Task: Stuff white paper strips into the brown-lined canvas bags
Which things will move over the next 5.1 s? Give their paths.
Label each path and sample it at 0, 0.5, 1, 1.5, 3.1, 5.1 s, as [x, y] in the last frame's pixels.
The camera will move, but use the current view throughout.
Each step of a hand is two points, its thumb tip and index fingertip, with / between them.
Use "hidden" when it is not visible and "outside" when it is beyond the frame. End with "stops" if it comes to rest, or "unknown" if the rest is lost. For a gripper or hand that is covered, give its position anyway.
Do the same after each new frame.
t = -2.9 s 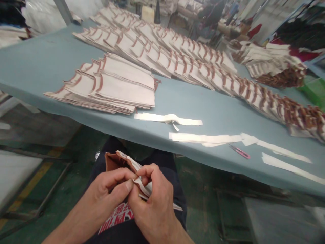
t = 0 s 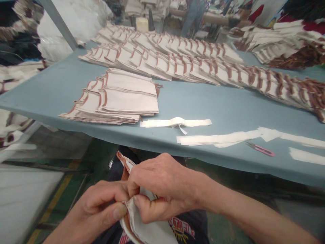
brown-lined canvas bag: [142, 218] [142, 225] [136, 217] [140, 221] [141, 221] hidden
left hand: [127, 210]/[121, 225] [128, 206]/[117, 226] [120, 217]/[115, 235] [126, 209]/[116, 234] [132, 205]/[118, 226] unknown
right hand: [141, 198]/[142, 201] [141, 206]/[141, 206] [143, 207]/[139, 207] [136, 206]/[133, 207] [139, 198]/[142, 204] unknown

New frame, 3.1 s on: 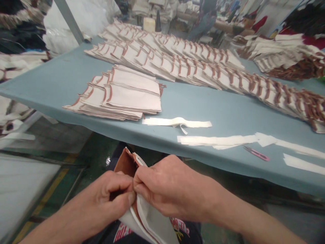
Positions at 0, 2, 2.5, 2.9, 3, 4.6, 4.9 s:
brown-lined canvas bag: [142, 210] hidden hidden [152, 154] [152, 154] [166, 158] [161, 162]
bunch of white paper strips: [177, 122] [177, 122] [173, 121] [175, 122] [179, 121] [186, 119] [185, 120]

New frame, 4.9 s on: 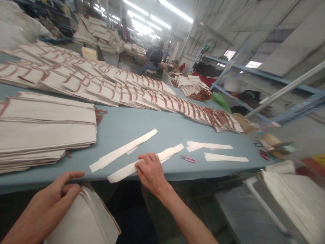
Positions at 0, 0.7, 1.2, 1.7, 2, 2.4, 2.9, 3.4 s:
brown-lined canvas bag: [86, 220] outside outside outside [109, 234] stops
white paper strip: hidden hidden [145, 162] [148, 161] [150, 160] [150, 155] [161, 148] [171, 146]
left hand: [77, 182]/[81, 178] [83, 205]/[87, 214] [85, 205]/[94, 210] [101, 202]/[112, 196] [111, 193]/[118, 175] [112, 191]/[117, 175] [120, 183]/[125, 167] [121, 183]/[124, 167]
right hand: [138, 167]/[135, 168] [113, 178]/[113, 176] [120, 172]/[117, 179] [121, 171]/[118, 177] [123, 168]/[122, 174] [158, 149]/[157, 156] [171, 136]/[168, 141] [187, 126]/[187, 128]

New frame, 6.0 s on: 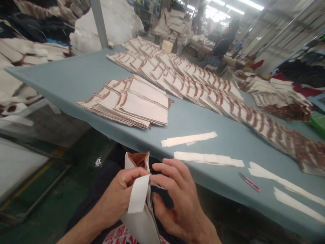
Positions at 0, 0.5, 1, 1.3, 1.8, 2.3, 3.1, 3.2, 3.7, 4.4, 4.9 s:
brown-lined canvas bag: [140, 216] [145, 215] [151, 206] [140, 177] [142, 197] [143, 203] [132, 194] [133, 194] [132, 184] [133, 185] [133, 188]
white paper strip: [138, 194] [142, 194] [153, 171] [155, 174] [156, 182] [153, 185] [147, 197] [148, 198] [149, 200] [151, 194] [151, 193]
left hand: [157, 194]/[150, 191] [162, 190]/[154, 195] [169, 183]/[160, 196] [166, 192]/[163, 210] [151, 186]/[147, 191] [154, 176]/[144, 195] [135, 194]/[127, 214] [137, 191]/[130, 211] [147, 186]/[141, 205] [147, 188]/[141, 204] [140, 181]/[136, 199]
right hand: [161, 189]/[150, 180] [153, 192]/[144, 184] [156, 175]/[155, 184] [156, 172]/[158, 189] [154, 181]/[160, 197] [150, 182]/[158, 195] [150, 195]/[149, 211] [147, 199]/[149, 213] [145, 199]/[147, 215] [146, 190]/[154, 208] [146, 189]/[153, 204]

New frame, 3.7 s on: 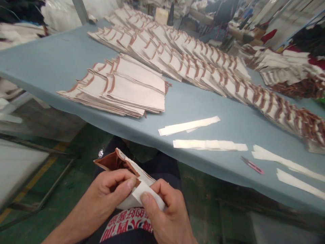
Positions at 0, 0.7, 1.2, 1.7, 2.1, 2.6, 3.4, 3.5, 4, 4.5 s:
brown-lined canvas bag: [127, 178] [128, 179] [128, 182] [132, 180] [132, 176] [130, 174] [128, 177] [126, 175] [115, 210] [125, 203]
white paper strip: [145, 193] [147, 188] [147, 187] [149, 187] [149, 186] [150, 185] [145, 208] [141, 208] [128, 224] [126, 229]
left hand: [140, 181]/[135, 200] [140, 183]/[135, 199] [134, 175]/[131, 193] [140, 188]/[139, 191] [140, 186]/[139, 192] [142, 179]/[140, 190] [138, 188]/[139, 201] [134, 186]/[134, 200] [124, 192]/[121, 208] [117, 190]/[122, 200]
right hand: [140, 193]/[144, 208] [141, 184]/[150, 202] [141, 183]/[150, 197] [143, 183]/[151, 196] [144, 183]/[150, 194] [143, 182]/[148, 193] [140, 183]/[136, 199] [138, 179]/[133, 200] [102, 239]/[110, 179] [120, 204]/[149, 201]

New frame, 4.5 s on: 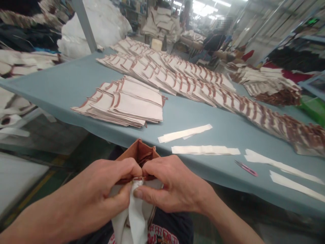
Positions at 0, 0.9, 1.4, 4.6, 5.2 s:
brown-lined canvas bag: [135, 193] [141, 186] [136, 191] [121, 203] [135, 208]
white paper strip: [136, 213] [141, 209] [140, 211] [86, 221] hidden
left hand: [128, 183]/[131, 192] [126, 186]/[143, 189] [128, 182]/[137, 182] [82, 165]/[67, 187] [136, 185]/[126, 187]
right hand: [131, 193]/[153, 192] [148, 189]/[154, 191] [151, 188]/[154, 192] [152, 173]/[161, 175] [148, 188]/[156, 193]

